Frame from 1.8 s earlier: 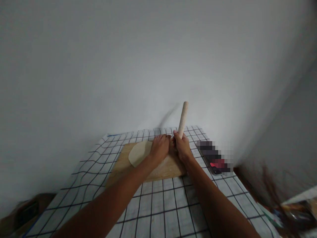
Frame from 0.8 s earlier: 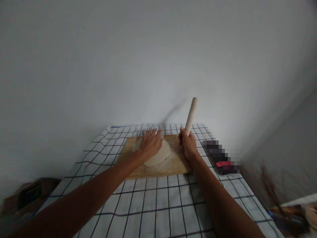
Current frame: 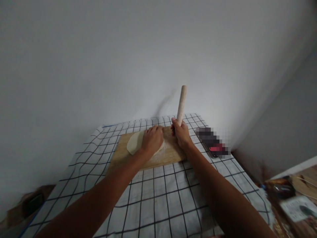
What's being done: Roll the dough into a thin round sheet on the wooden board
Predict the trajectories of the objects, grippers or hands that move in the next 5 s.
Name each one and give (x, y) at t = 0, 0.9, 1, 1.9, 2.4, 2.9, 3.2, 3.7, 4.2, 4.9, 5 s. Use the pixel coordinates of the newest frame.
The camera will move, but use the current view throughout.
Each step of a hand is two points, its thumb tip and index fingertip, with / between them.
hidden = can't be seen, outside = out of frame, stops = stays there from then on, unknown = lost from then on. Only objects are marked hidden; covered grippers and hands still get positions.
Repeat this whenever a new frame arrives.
wooden rolling pin: (180, 111) (178, 111) (180, 112) (178, 114) (177, 115) (175, 114) (174, 115) (173, 114) stops
left hand: (162, 132)/(164, 130) (159, 132)/(157, 124) (158, 130)/(154, 122) (157, 154)/(159, 141) (141, 153)/(139, 144) (148, 175)/(144, 158) (146, 162)/(142, 150) (148, 167)/(143, 155) (147, 171)/(143, 155) stops
right hand: (173, 119)/(174, 125) (173, 119)/(173, 125) (173, 119)/(174, 125) (172, 120)/(173, 127) (171, 121)/(172, 128) (169, 122)/(171, 129) (168, 122)/(170, 129) stops

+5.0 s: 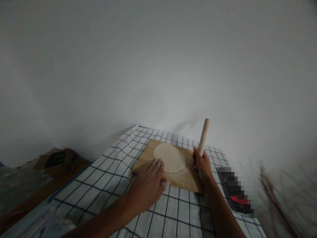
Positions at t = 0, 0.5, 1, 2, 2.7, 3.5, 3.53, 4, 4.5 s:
wooden rolling pin: (202, 143) (202, 144) (196, 144) (172, 159) (169, 163) (167, 167) (168, 166) (174, 164) (182, 164)
left hand: (167, 183)/(166, 166) (169, 183)/(166, 165) (165, 176)/(166, 163) (174, 142)/(174, 140) (168, 148)/(170, 141) (164, 152)/(168, 145) (165, 150)/(169, 144) (185, 141)/(188, 142) (197, 145)/(197, 147)
right hand: (196, 148)/(195, 154) (196, 149)/(194, 156) (192, 150)/(190, 156) (187, 160)/(183, 158) (179, 167)/(182, 158) (173, 175)/(178, 163) (174, 174)/(178, 162) (178, 177)/(180, 162) (187, 173)/(189, 160)

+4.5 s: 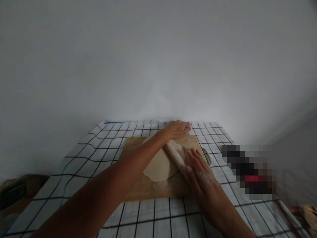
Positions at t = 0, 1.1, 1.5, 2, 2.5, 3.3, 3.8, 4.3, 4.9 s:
wooden rolling pin: (177, 157) (159, 176) (163, 153) (158, 143) (160, 151) (158, 152) (157, 137) (157, 148) (182, 123)
round dough sheet: (162, 160) (162, 160) (162, 160) (162, 160) (162, 160) (162, 160) (162, 160) (162, 160) (156, 154)
left hand: (190, 126)/(190, 128) (140, 165)/(147, 153) (148, 144)/(148, 134) (146, 126)/(145, 126) (149, 139)/(151, 132) (143, 147)/(148, 140) (144, 123)/(141, 128) (142, 140)/(144, 132) (144, 139)/(147, 136)
right hand: (189, 172)/(186, 152) (170, 188)/(177, 166) (180, 142)/(178, 137) (165, 124)/(168, 127) (175, 145)/(175, 139) (171, 145)/(171, 141) (164, 119)/(169, 123) (168, 145)/(168, 137) (191, 134)/(188, 139)

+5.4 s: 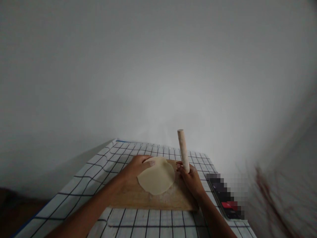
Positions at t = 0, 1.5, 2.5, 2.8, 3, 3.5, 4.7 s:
wooden rolling pin: (184, 155) (187, 152) (160, 173) (158, 173) (157, 173) (158, 175) (166, 169)
left hand: (155, 161)/(157, 163) (153, 173)/(157, 163) (140, 150)/(142, 148) (144, 154)/(147, 152) (142, 155)/(147, 153) (140, 158)/(145, 154) (161, 155)/(162, 152)
right hand: (180, 166)/(178, 166) (181, 163)/(179, 167) (171, 181)/(173, 176) (170, 180)/(172, 175) (171, 180)/(173, 175) (173, 174)/(174, 177) (181, 166)/(177, 169)

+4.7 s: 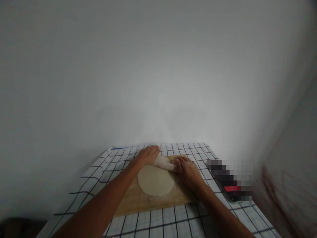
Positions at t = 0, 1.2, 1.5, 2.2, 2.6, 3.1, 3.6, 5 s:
wooden rolling pin: (166, 166) (162, 183) (162, 176) (163, 165) (162, 175) (161, 184) (165, 168) (165, 188)
left hand: (159, 153)/(160, 150) (147, 213)/(154, 189) (149, 180)/(156, 166) (158, 153)/(161, 150) (147, 180)/(153, 168) (147, 217)/(153, 192) (161, 157)/(163, 156) (148, 220)/(159, 196)
right hand: (178, 160)/(176, 163) (175, 166)/(173, 168) (175, 165)/(173, 168) (175, 163)/(174, 166) (175, 164)/(173, 167) (175, 170)/(171, 171) (171, 172)/(172, 167) (177, 175)/(171, 170)

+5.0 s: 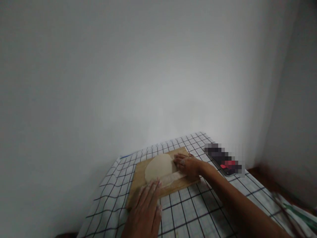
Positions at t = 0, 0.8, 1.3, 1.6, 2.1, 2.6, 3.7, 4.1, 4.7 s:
wooden rolling pin: (169, 178) (170, 165) (165, 185) (167, 173) (166, 159) (168, 168) (167, 159) (166, 157) (165, 180)
left hand: (158, 207)/(163, 186) (161, 162)/(161, 153) (157, 189)/(161, 173) (159, 175)/(161, 163) (156, 151)/(156, 149) (159, 165)/(159, 156) unknown
right hand: (178, 166)/(173, 163) (177, 155)/(176, 152) (177, 189)/(176, 174) (174, 162)/(175, 155) (165, 138)/(169, 141) (174, 158)/(174, 152) (168, 143)/(172, 144) (169, 144)/(170, 142) (179, 180)/(175, 173)

